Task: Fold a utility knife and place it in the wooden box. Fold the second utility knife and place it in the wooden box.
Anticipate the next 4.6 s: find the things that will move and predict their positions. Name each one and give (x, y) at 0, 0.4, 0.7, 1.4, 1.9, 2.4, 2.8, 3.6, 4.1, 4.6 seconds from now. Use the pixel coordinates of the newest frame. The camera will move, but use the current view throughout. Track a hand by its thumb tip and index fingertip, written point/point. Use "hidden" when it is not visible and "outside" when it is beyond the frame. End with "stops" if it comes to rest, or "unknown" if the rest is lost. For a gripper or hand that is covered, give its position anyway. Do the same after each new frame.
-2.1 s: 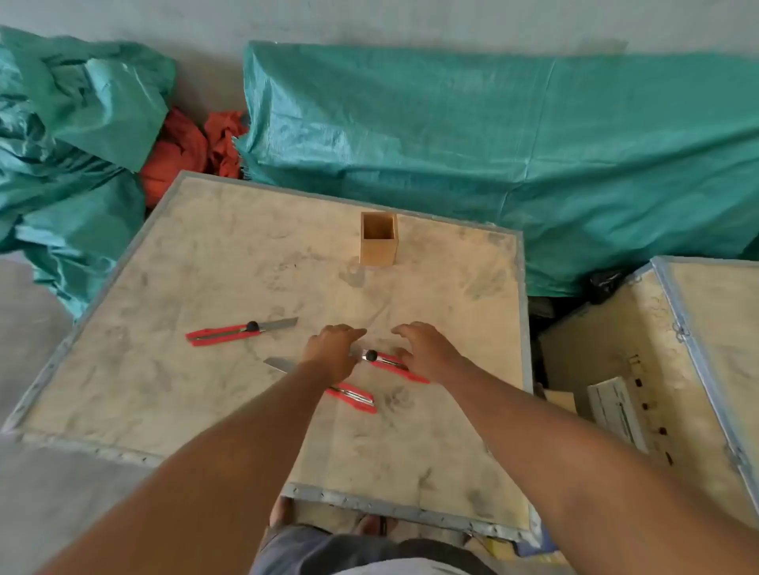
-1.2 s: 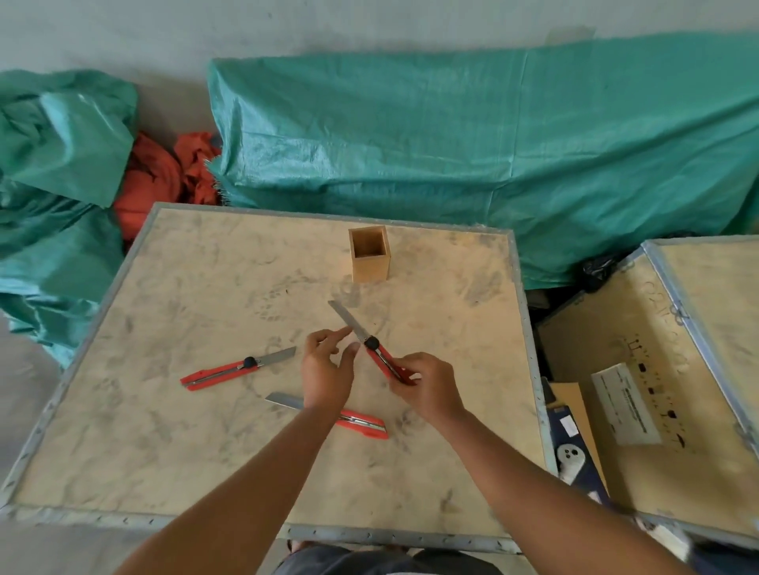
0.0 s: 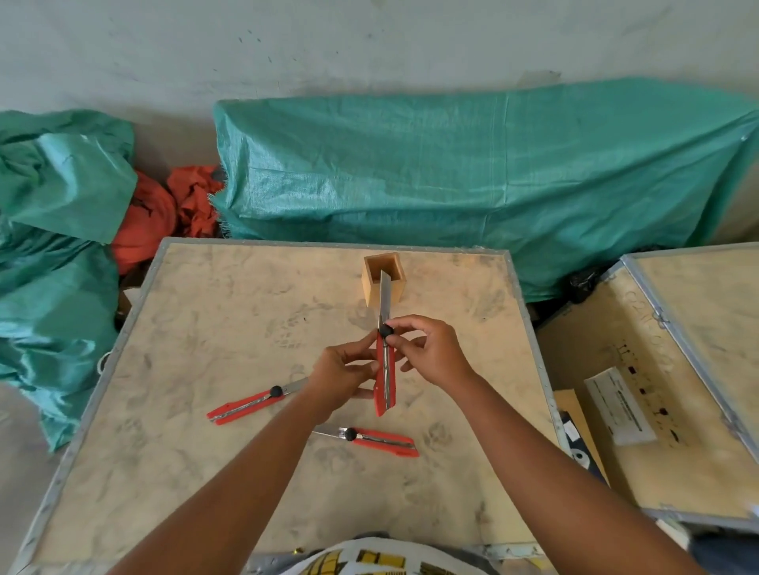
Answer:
red utility knife: (385, 360) (376, 349) (376, 348) (372, 340) (379, 335) (385, 303) (391, 238) (387, 259) stops
left hand: (381, 365)/(388, 337) (366, 357)/(370, 324) (366, 353)/(367, 320) (364, 345)/(363, 312) (370, 339)/(369, 306) (376, 308)/(380, 275) (372, 264)/(358, 234) (372, 288)/(364, 247) (364, 298)/(354, 270) (335, 437)/(332, 415)
right hand: (393, 338)/(389, 321) (383, 360)/(378, 341) (385, 371)/(377, 355) (375, 373)/(370, 348) (376, 364)/(381, 349) (395, 298)/(388, 280) (402, 239)/(394, 224) (397, 258)/(392, 245) (390, 290)/(388, 277) (363, 440)/(360, 427)

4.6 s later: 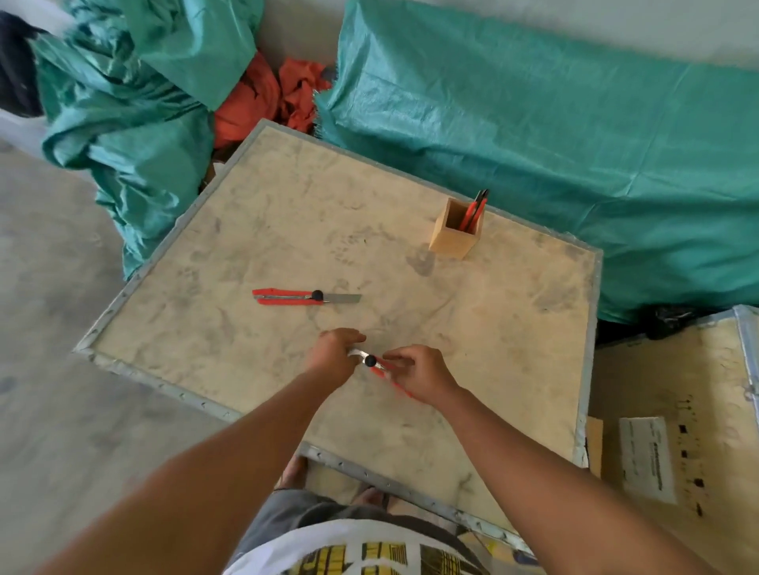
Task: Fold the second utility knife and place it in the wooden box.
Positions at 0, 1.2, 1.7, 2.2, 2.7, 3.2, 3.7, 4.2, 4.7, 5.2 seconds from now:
red utility knife: (382, 370) (407, 314) (406, 305) (405, 302) (409, 302) (417, 289) (414, 286) (418, 271) (428, 270) (439, 261)
left hand: (359, 360)/(363, 341) (392, 318)/(396, 289) (395, 314)/(406, 286) (389, 308)/(406, 282) (392, 308)/(408, 280) (403, 296)/(417, 267) (397, 304)/(411, 267) (402, 289)/(418, 253) (411, 289)/(427, 252) (424, 277)/(443, 238)
right hand: (384, 374)/(385, 361) (412, 321)/(416, 298) (416, 302)/(424, 279) (418, 285)/(420, 266) (416, 293)/(415, 276) (426, 285)/(426, 266) (416, 298)/(414, 282) (414, 306)/(411, 280) (416, 303)/(424, 286) (423, 289)/(437, 278)

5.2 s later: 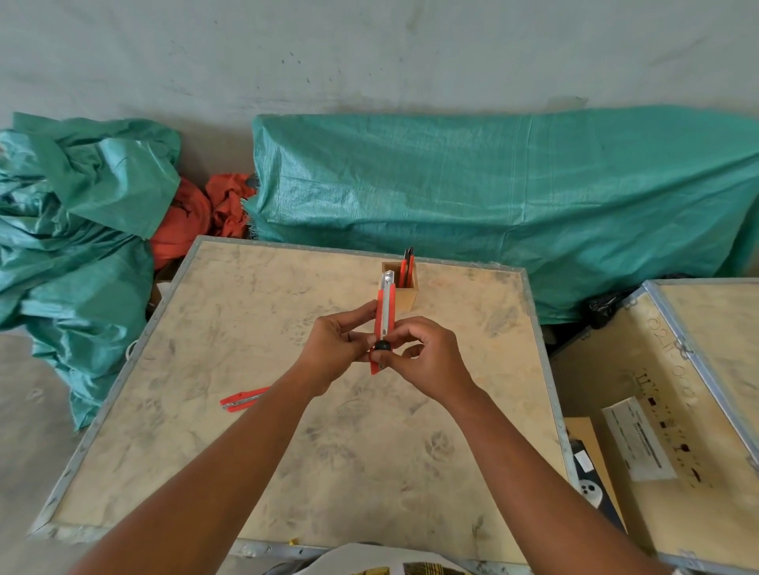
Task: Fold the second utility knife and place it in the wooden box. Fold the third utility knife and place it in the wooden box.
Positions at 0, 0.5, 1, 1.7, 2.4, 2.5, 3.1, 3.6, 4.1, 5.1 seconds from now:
red utility knife: (384, 322) (394, 298) (413, 248) (392, 269) stops
red utility knife: (253, 397) (253, 397) (253, 397) (253, 397) (253, 397) (253, 397) (255, 388) (270, 343) (333, 332) (391, 311)
left hand: (374, 341)/(381, 303) (386, 312)/(396, 281) (391, 263)/(390, 240) (389, 290)/(379, 258) (272, 360)/(271, 347) (263, 382)/(263, 366) (259, 399)/(264, 389) (277, 360)/(284, 336) (331, 350)/(336, 320) (380, 323)/(385, 294)
right hand: (376, 353)/(386, 338) (403, 300)/(400, 289) (419, 254)/(415, 246) (408, 275)/(400, 264) (312, 364)/(312, 356) (291, 384)/(295, 372) (283, 385)/(285, 380) (297, 328)/(298, 317) (342, 331)/(339, 318) (392, 347)/(384, 331)

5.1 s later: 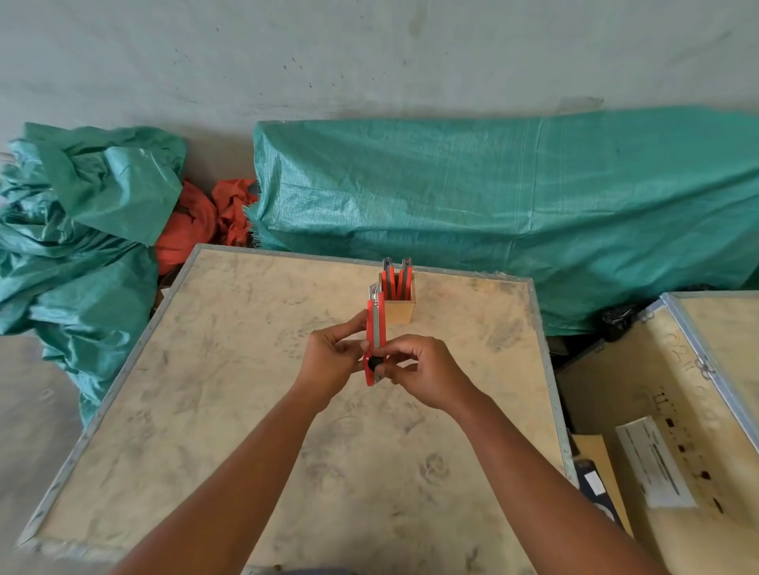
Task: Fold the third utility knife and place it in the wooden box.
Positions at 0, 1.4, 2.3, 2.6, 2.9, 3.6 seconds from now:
red utility knife: (376, 333) (397, 346) (418, 260) (411, 258) (399, 276) (405, 277)
left hand: (368, 344)/(373, 313) (387, 356)/(393, 325) (402, 274)/(396, 252) (399, 289)/(383, 252) (394, 309)/(378, 266) (395, 310)/(375, 271)
right hand: (380, 369)/(371, 353) (394, 384)/(397, 365) (425, 274)/(419, 255) (416, 269)/(409, 257) (411, 290)/(402, 274) (412, 287)/(416, 273)

